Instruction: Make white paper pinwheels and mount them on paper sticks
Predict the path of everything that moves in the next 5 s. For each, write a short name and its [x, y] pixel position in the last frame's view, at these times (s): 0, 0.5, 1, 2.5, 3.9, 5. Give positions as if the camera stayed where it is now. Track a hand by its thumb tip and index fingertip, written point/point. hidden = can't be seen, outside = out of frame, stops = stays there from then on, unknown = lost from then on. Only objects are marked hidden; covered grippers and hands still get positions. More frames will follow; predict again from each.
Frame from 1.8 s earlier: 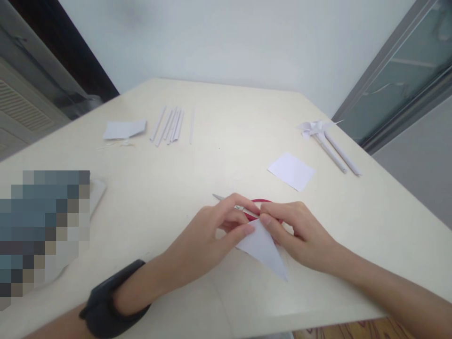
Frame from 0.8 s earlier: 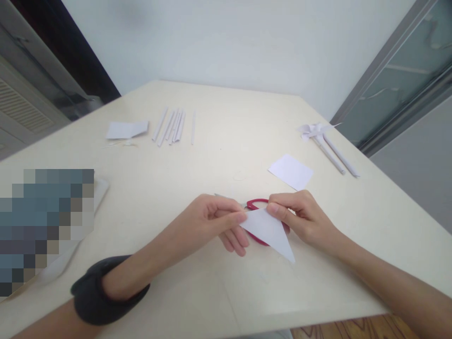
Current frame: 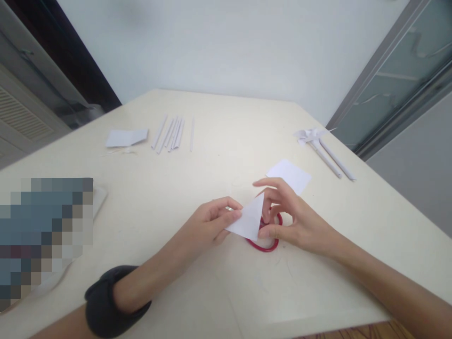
folded white paper triangle: [249, 219] [249, 229] [220, 200] [209, 181] [220, 193] [221, 193]
red-handled scissors: [263, 233] [263, 233] [251, 215] [279, 223] hidden [269, 220]
left hand: [245, 209]/[244, 221] [241, 206]/[244, 219] [219, 184]/[222, 205] [206, 177]/[212, 181] [221, 196]/[225, 197] [225, 197]/[224, 205]
right hand: [258, 233]/[253, 198] [263, 211]/[260, 218] [268, 228]/[264, 222] [303, 201]/[278, 261] unknown

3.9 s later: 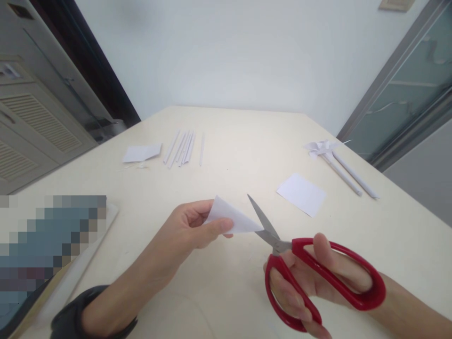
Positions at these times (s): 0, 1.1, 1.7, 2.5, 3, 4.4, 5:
folded white paper triangle: [230, 217] [231, 218] [240, 231] [241, 228] [245, 251] [246, 246] [221, 206]
red-handled scissors: hidden [284, 250] [282, 256] [287, 252] [303, 273] [304, 272] [286, 233]
left hand: [231, 220]/[234, 221] [235, 223]/[234, 231] [245, 236]/[244, 246] [245, 233]/[244, 238] [252, 252]/[222, 272] [251, 251]/[216, 265] [216, 208]/[226, 220]

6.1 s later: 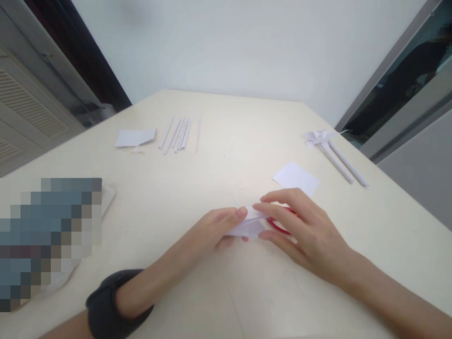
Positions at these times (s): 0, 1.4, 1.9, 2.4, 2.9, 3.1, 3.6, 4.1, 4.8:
folded white paper triangle: [249, 223] [245, 232] [250, 228] [253, 225] [256, 228] [254, 226] [252, 221] [238, 212] [221, 196]
red-handled scissors: [273, 222] [273, 222] [273, 222] [273, 222] [273, 222] [273, 222] [273, 222] [275, 213] [299, 178]
left hand: [251, 209]/[247, 236] [249, 210]/[261, 229] [246, 216]/[264, 225] [250, 214]/[258, 227] [254, 225]/[245, 230] [251, 221]/[241, 214] [248, 221]/[244, 222] [242, 218]/[245, 239] [228, 200]/[236, 220]
right hand: [268, 230]/[260, 209] [273, 232]/[255, 223] [264, 234]/[255, 219] [266, 233]/[257, 218] [270, 230]/[255, 225] [270, 230]/[255, 227] [269, 224]/[265, 222] [284, 221]/[280, 219] [296, 198]/[295, 197]

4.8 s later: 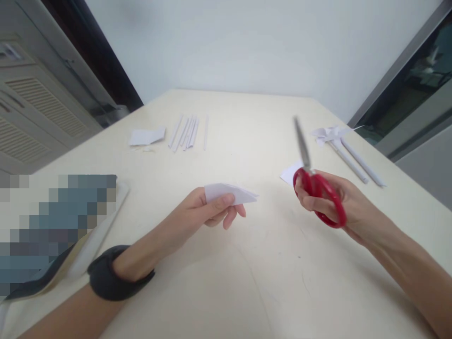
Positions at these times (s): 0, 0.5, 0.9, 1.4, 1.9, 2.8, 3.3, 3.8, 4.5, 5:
folded white paper triangle: [228, 193] [217, 182] [216, 181] [222, 190] [227, 195] [226, 193] [229, 196] [234, 200] stops
red-handled scissors: [309, 176] [303, 221] [302, 228] [295, 231] [297, 229] hidden hidden hidden [288, 229] [285, 231]
left hand: [235, 197]/[243, 217] [225, 187]/[235, 203] [226, 185]/[235, 202] [231, 193]/[219, 222] [233, 199]/[244, 216] [232, 204]/[241, 207] [235, 206]/[236, 213] [239, 209]/[239, 221] [239, 210]/[234, 219] [240, 212]/[234, 226]
right hand: [305, 197]/[304, 195] [332, 253]/[287, 255] [326, 241]/[309, 274] [311, 228]/[303, 273] [312, 222]/[307, 277] unknown

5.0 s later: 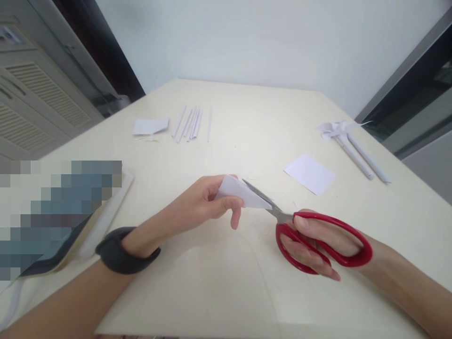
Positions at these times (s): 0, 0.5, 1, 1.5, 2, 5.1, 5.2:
left hand: [245, 202]/[239, 216] [248, 207]/[241, 225] [248, 208]/[240, 224] [246, 210]/[237, 228] [249, 209]/[243, 224] [239, 197]/[235, 206] [242, 203]/[238, 213]
right hand: [297, 218]/[326, 264] [295, 217]/[327, 265] [291, 218]/[330, 262] [291, 221]/[330, 263] [291, 222]/[331, 268] [314, 223]/[323, 274] [313, 224]/[317, 266]

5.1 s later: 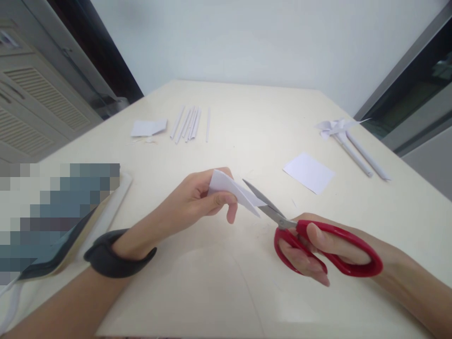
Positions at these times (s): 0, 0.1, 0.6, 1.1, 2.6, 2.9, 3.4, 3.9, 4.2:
folded white paper triangle: [233, 190] [240, 196] [238, 196] [244, 202] [251, 216] [249, 208] [250, 213] [249, 232] [248, 241]
red-handled scissors: [292, 227] [291, 227] [289, 227] [288, 226] [307, 210] [291, 191] [282, 191] stops
left hand: [237, 197]/[233, 206] [241, 202]/[236, 213] [242, 203]/[237, 218] [242, 206]/[241, 221] [252, 219]/[243, 235] [252, 217]/[245, 228] [256, 226]/[251, 248] [252, 220]/[251, 269] [249, 216]/[255, 284]
right hand: [312, 221]/[322, 273] [311, 223]/[316, 265] unknown

